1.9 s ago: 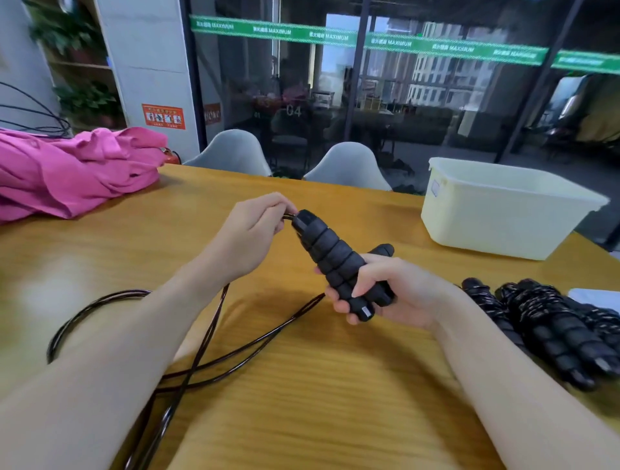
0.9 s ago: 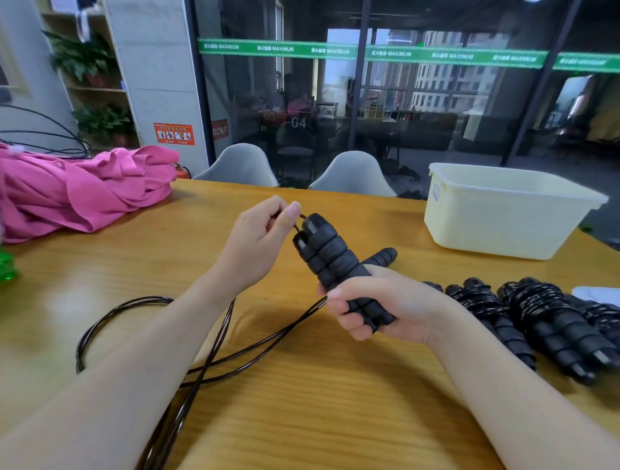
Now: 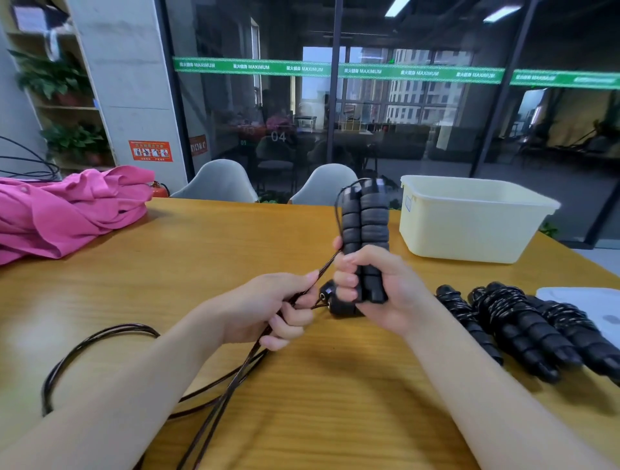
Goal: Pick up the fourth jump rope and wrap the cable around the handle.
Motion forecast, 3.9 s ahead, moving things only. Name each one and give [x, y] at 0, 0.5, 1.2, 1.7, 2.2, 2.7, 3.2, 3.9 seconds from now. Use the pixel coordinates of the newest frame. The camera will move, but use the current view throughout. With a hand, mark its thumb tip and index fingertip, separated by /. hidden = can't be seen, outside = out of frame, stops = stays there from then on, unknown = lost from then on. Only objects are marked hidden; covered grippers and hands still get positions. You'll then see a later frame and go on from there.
black jump rope with foam handles: [365, 238] [382, 234] [352, 254] [395, 230] [365, 261] [346, 289] [401, 225] [338, 280]
left hand: [322, 275]/[301, 305] [301, 240]/[281, 262] [322, 236]/[315, 238] [367, 270]/[357, 304] [354, 267]/[329, 272] [342, 251]/[321, 270] [348, 252]/[333, 279] [340, 242]/[325, 261]
right hand: [342, 262]/[334, 247] [369, 257]/[378, 252] [344, 279]/[348, 269] [394, 243]/[402, 237] [380, 274]/[365, 243] [345, 308]/[333, 292] [375, 253]/[385, 245] [352, 283]/[330, 256]

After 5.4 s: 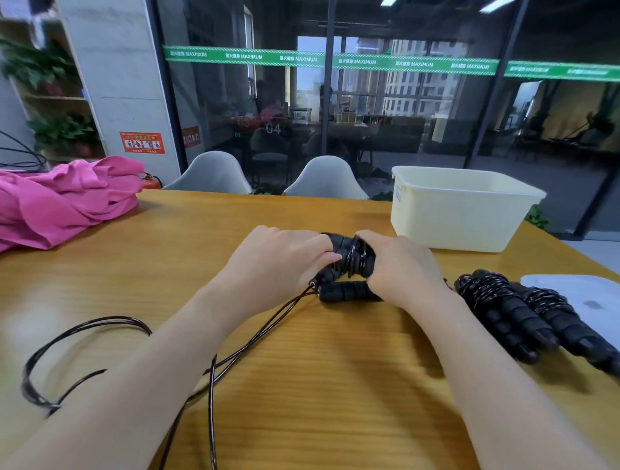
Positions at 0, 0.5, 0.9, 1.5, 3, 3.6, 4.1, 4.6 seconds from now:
black jump rope with foam handles: [355, 257] [323, 277] [367, 221] [356, 252] [360, 251] [322, 285] [323, 258] [347, 228]
left hand: [334, 251]/[311, 261] [320, 234]/[287, 256] [330, 231]/[318, 262] [327, 238]/[311, 247] [338, 260]/[311, 269] [320, 259]/[281, 267] [305, 201]/[288, 236] [313, 192]/[295, 255]
right hand: [375, 265]/[352, 234] [327, 293]/[293, 250] [354, 249]/[356, 230] [371, 264]/[348, 235] [383, 265]/[362, 232] [327, 292]/[294, 255] [311, 288]/[306, 265] [328, 264]/[339, 252]

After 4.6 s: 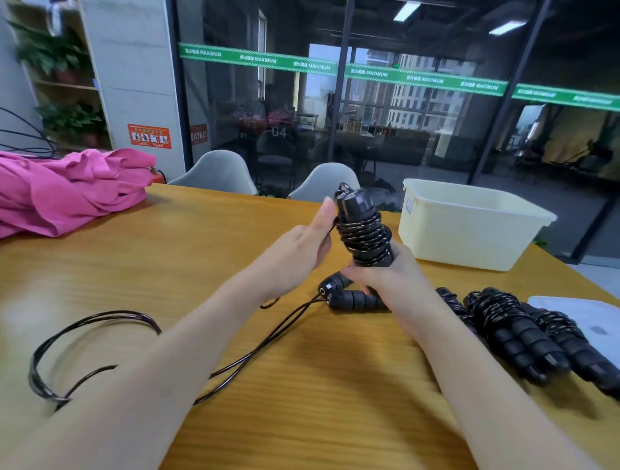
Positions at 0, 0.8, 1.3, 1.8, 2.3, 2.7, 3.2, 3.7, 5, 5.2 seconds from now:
black jump rope with foam handles: [366, 238] [340, 238] [349, 251] [336, 247] [346, 243] [333, 245] [348, 256] [372, 254] [372, 273] [375, 273]
left hand: [338, 200]/[313, 261] [343, 223]/[328, 251] [355, 230]/[333, 256] [345, 226]/[335, 254] [354, 234]/[343, 272] [353, 225]/[326, 260] [370, 248]/[351, 278] [357, 238]/[339, 248] [345, 239]/[342, 246] [339, 237]/[348, 244]
right hand: [343, 273]/[356, 261] [333, 270]/[338, 254] [336, 270]/[335, 270] [321, 270]/[333, 260] [333, 262]/[347, 240] [332, 267]/[335, 247] [331, 271]/[338, 238] [348, 246]/[352, 244] [348, 254]/[341, 255] [349, 254]/[343, 255]

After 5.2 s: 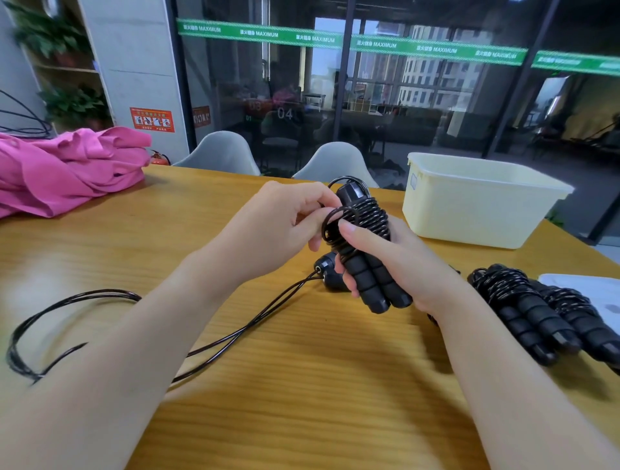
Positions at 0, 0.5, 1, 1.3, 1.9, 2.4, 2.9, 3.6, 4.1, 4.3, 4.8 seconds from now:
black jump rope with foam handles: [368, 247] [359, 250] [363, 255] [364, 259] [363, 255] [366, 255] [368, 253] [364, 259] [366, 260] stops
left hand: [329, 209]/[340, 216] [322, 212]/[317, 210] [329, 206]/[329, 230] [326, 214]/[329, 227] [328, 217]/[324, 221] [328, 217]/[321, 218] [327, 205]/[331, 220] [326, 217]/[328, 226] [331, 226]/[328, 230] [328, 233]/[324, 234] [332, 221]/[336, 224]
right hand: [340, 226]/[335, 228] [331, 231]/[331, 237] [331, 233]/[336, 247] [327, 237]/[335, 250] [332, 230]/[334, 244] [337, 228]/[339, 251] [341, 226]/[343, 251] [335, 234]/[343, 251] [338, 239]/[340, 251] [337, 240]/[339, 248] [344, 239]/[348, 246]

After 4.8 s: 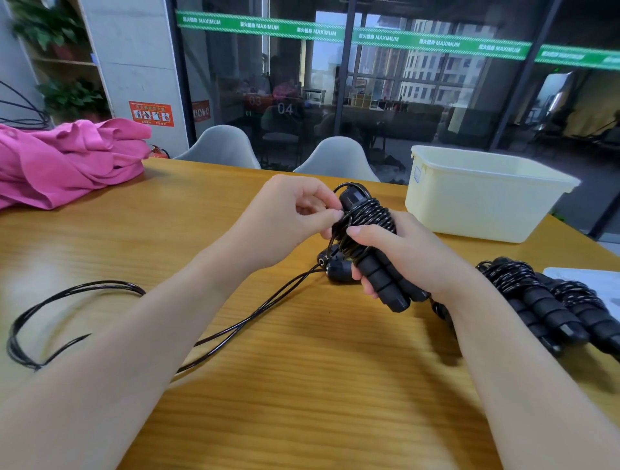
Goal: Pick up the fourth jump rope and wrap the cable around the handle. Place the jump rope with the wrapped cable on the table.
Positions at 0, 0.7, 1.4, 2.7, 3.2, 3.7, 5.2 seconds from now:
black jump rope with foam handles: [375, 248] [373, 251] [376, 247] [367, 250] [358, 251] [350, 239] [427, 321]
left hand: [338, 212]/[341, 215] [333, 224]/[334, 223] [336, 207]/[336, 205] [329, 204]/[332, 204] [321, 198]/[320, 200] [316, 187]/[324, 195] [351, 286]/[313, 258]
right hand: [350, 230]/[353, 238] [343, 239]/[350, 237] [346, 231]/[352, 231] [340, 236]/[346, 234] [335, 235]/[340, 243] [348, 222]/[337, 230] [380, 265]/[406, 247]

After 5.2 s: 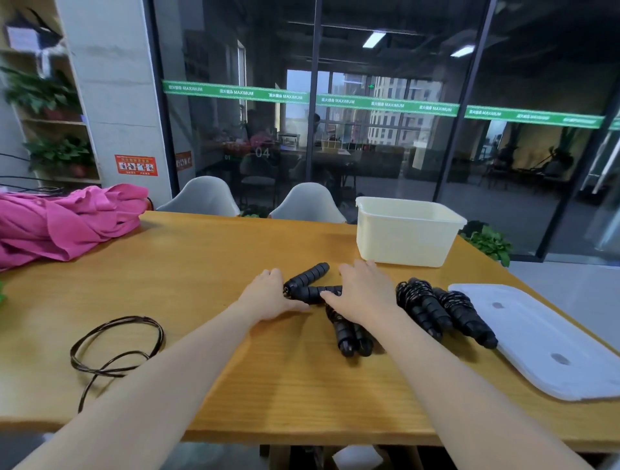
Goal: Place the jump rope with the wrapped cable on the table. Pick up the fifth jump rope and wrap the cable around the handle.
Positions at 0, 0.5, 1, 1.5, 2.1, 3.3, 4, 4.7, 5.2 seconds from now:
black jump rope with foam handles: [310, 286] [290, 269] [271, 243] [274, 251] [287, 236] [282, 236] [273, 277] [285, 255] [276, 255]
left hand: [307, 305]/[280, 286] [265, 262]/[265, 271] [241, 222]/[245, 230] [242, 189]/[224, 217] [229, 138]/[216, 191] [247, 270]/[252, 299] [273, 256]/[253, 268] [279, 263]/[267, 275] [286, 255]/[268, 280]
right hand: [322, 287]/[341, 274] [289, 293]/[278, 259] [263, 270]/[274, 260] [267, 278]/[266, 262] [268, 267]/[259, 249] [264, 254]/[270, 246] [287, 290]/[288, 288] [283, 276]/[287, 272] [280, 271]/[295, 264]

